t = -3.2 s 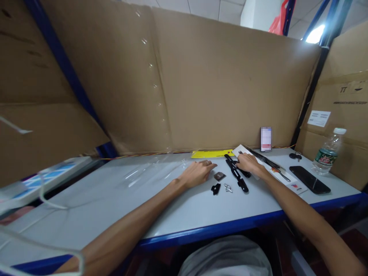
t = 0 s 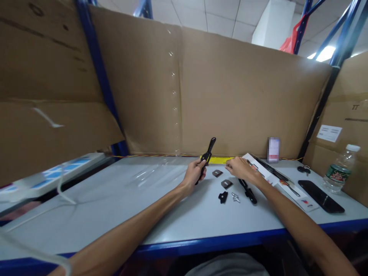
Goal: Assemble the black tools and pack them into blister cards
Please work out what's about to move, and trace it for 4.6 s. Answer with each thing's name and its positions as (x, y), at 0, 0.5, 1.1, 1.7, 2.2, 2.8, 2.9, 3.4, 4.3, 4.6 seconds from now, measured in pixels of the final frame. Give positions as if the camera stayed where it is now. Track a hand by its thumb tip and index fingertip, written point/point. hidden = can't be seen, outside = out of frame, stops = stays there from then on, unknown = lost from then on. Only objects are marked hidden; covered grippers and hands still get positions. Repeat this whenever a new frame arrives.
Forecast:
black spokeshave body: (206, 159) (209, 162) (210, 162) (215, 167) (217, 167) (219, 168) (220, 168) (220, 168) (212, 166) (213, 168)
square steel blade: (227, 184) (227, 184) (225, 183) (225, 174) (222, 172) (218, 168) (219, 168) (219, 168) (211, 164) (212, 166)
left hand: (208, 159)/(207, 165) (212, 164)/(210, 167) (213, 165)/(210, 170) (215, 166)/(215, 172) (217, 167)/(216, 173) (222, 169)/(217, 175) (222, 169)/(217, 175) (222, 169)/(218, 175) (215, 166)/(210, 172) (216, 167)/(212, 173)
right hand: (228, 167)/(230, 170) (231, 175)/(233, 175) (222, 186)/(229, 178) (223, 171)/(229, 172) (224, 166)/(228, 171) (222, 170)/(224, 173) (222, 170)/(224, 174) (222, 169)/(224, 174) (234, 184)/(233, 182) (223, 203)/(219, 197)

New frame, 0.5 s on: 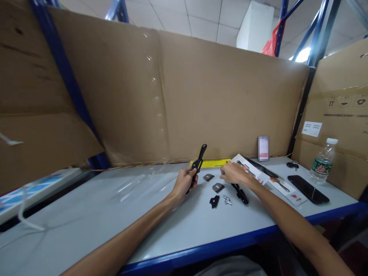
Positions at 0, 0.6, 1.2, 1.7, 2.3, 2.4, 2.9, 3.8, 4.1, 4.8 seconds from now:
black spokeshave body: (197, 166) (199, 166) (204, 170) (206, 171) (208, 172) (209, 172) (209, 172) (200, 170) (202, 172) (213, 185)
square steel blade: (218, 187) (217, 186) (214, 177) (212, 175) (207, 172) (208, 172) (208, 171) (200, 168) (201, 170) (214, 184)
black cap plate: (214, 201) (214, 201) (214, 201) (214, 201) (214, 201) (214, 201) (214, 201) (214, 201) (215, 200) (219, 176)
left hand: (201, 168)/(199, 172) (202, 169)/(199, 174) (204, 170)/(204, 176) (206, 171)/(205, 177) (210, 172)/(207, 179) (211, 172)/(207, 179) (211, 172)/(208, 179) (204, 170)/(199, 176) (205, 171)/(201, 177) (214, 184)/(209, 190)
right hand: (221, 177)/(224, 177) (213, 189)/(220, 180) (213, 174)/(219, 174) (213, 169)/(218, 174) (211, 173)/(213, 176) (211, 174)/(213, 177) (211, 172)/(214, 177) (225, 186)/(224, 184) (214, 207)/(210, 201) (219, 171)/(215, 174)

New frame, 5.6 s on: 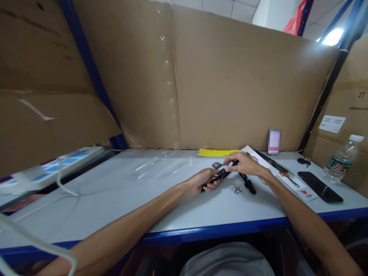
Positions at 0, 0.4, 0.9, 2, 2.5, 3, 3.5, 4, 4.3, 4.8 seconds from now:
black spokeshave body: (221, 175) (223, 175) (225, 179) (227, 175) (206, 156) (207, 157) (208, 159) (213, 159) (215, 162) (217, 164)
square steel blade: (217, 165) (217, 165) (217, 165) (217, 165) (217, 165) (216, 166) (220, 169) (223, 170) stops
black cap plate: (223, 173) (224, 174) (227, 178) (228, 175) (207, 156) (208, 157) (209, 158) (213, 159) (216, 162) (218, 164)
small silver thumb screw: (235, 191) (235, 191) (235, 191) (235, 191) (235, 191) (235, 191) (235, 191) (235, 191) (235, 191) (228, 180)
left hand: (222, 174)/(219, 178) (224, 171)/(221, 178) (228, 177)/(221, 182) (230, 175)/(223, 180) (206, 158)/(202, 160) (209, 158)/(204, 161) (210, 160)/(206, 163) (214, 161)/(211, 164) (215, 163)/(213, 166) (218, 164)/(214, 168)
right hand: (225, 169)/(222, 166) (226, 168)/(222, 166) (226, 173)/(226, 174) (226, 170)/(227, 171) (235, 152)/(233, 155) (224, 171)/(216, 171) (218, 170)/(225, 168) (231, 171)/(231, 170) (234, 193)/(233, 188) (229, 182)/(227, 180)

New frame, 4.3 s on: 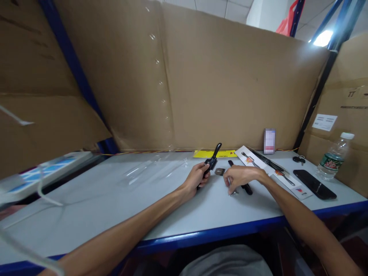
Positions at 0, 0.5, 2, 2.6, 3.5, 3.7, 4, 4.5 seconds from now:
black spokeshave body: (210, 163) (212, 166) (218, 174) (218, 175) (217, 176) stops
black cap plate: (212, 163) (213, 166) (218, 174) (220, 175) (218, 176) stops
small silver thumb screw: (231, 192) (224, 181) (218, 170) (217, 170) (218, 171) (217, 173) stops
left hand: (211, 165)/(208, 168) (214, 166)/(210, 170) (226, 173)/(217, 179) (226, 172)/(216, 180) (219, 168)/(216, 178) (218, 171)/(217, 177) (216, 175)/(218, 175) (216, 176)/(218, 177)
right hand: (230, 195)/(230, 190) (225, 183)/(224, 181) (220, 167)/(216, 168) (221, 168)/(215, 168) (221, 170)/(218, 172) stops

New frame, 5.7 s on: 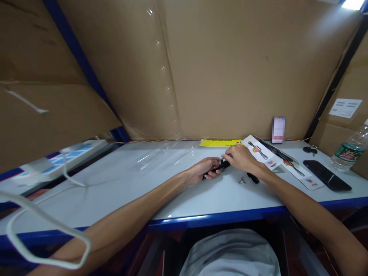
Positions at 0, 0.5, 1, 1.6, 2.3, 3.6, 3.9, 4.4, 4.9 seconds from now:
left hand: (220, 167)/(222, 164) (220, 166)/(225, 162) (220, 167)/(225, 163) (220, 167)/(223, 163) (226, 166)/(228, 166) (228, 166)/(231, 161) (227, 165)/(231, 162) stops
right hand: (222, 155)/(227, 162) (219, 157)/(227, 164) (219, 155)/(225, 162) (217, 156)/(227, 165) (230, 158)/(230, 162) (229, 160)/(227, 160) (230, 160)/(225, 161) (231, 159)/(224, 164) (227, 160)/(224, 163)

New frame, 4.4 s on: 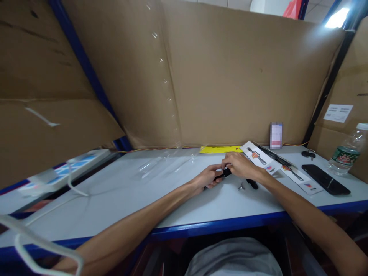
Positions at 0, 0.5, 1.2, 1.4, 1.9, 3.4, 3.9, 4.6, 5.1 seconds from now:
black spokeshave body: (225, 172) (224, 172) (224, 160) (224, 160) (223, 158) (221, 158) (226, 166) (245, 150) (243, 153)
black cap plate: (226, 172) (226, 173) (225, 160) (224, 159) (223, 157) (220, 159) (227, 166) (246, 150) (243, 153)
left hand: (226, 172)/(229, 171) (226, 171)/(229, 171) (223, 163)/(223, 154) (222, 162)/(223, 153) (220, 164)/(221, 154) (220, 163)/(223, 159) (224, 166)/(226, 165) (204, 163)/(212, 148) (207, 163)/(216, 160)
right hand: (230, 165)/(223, 170) (226, 166)/(223, 169) (232, 149)/(227, 150) (234, 148)/(228, 149) (235, 145)/(230, 148) (223, 153)/(222, 164) (236, 164)/(232, 165) (253, 154)/(252, 152) (249, 157)/(248, 154)

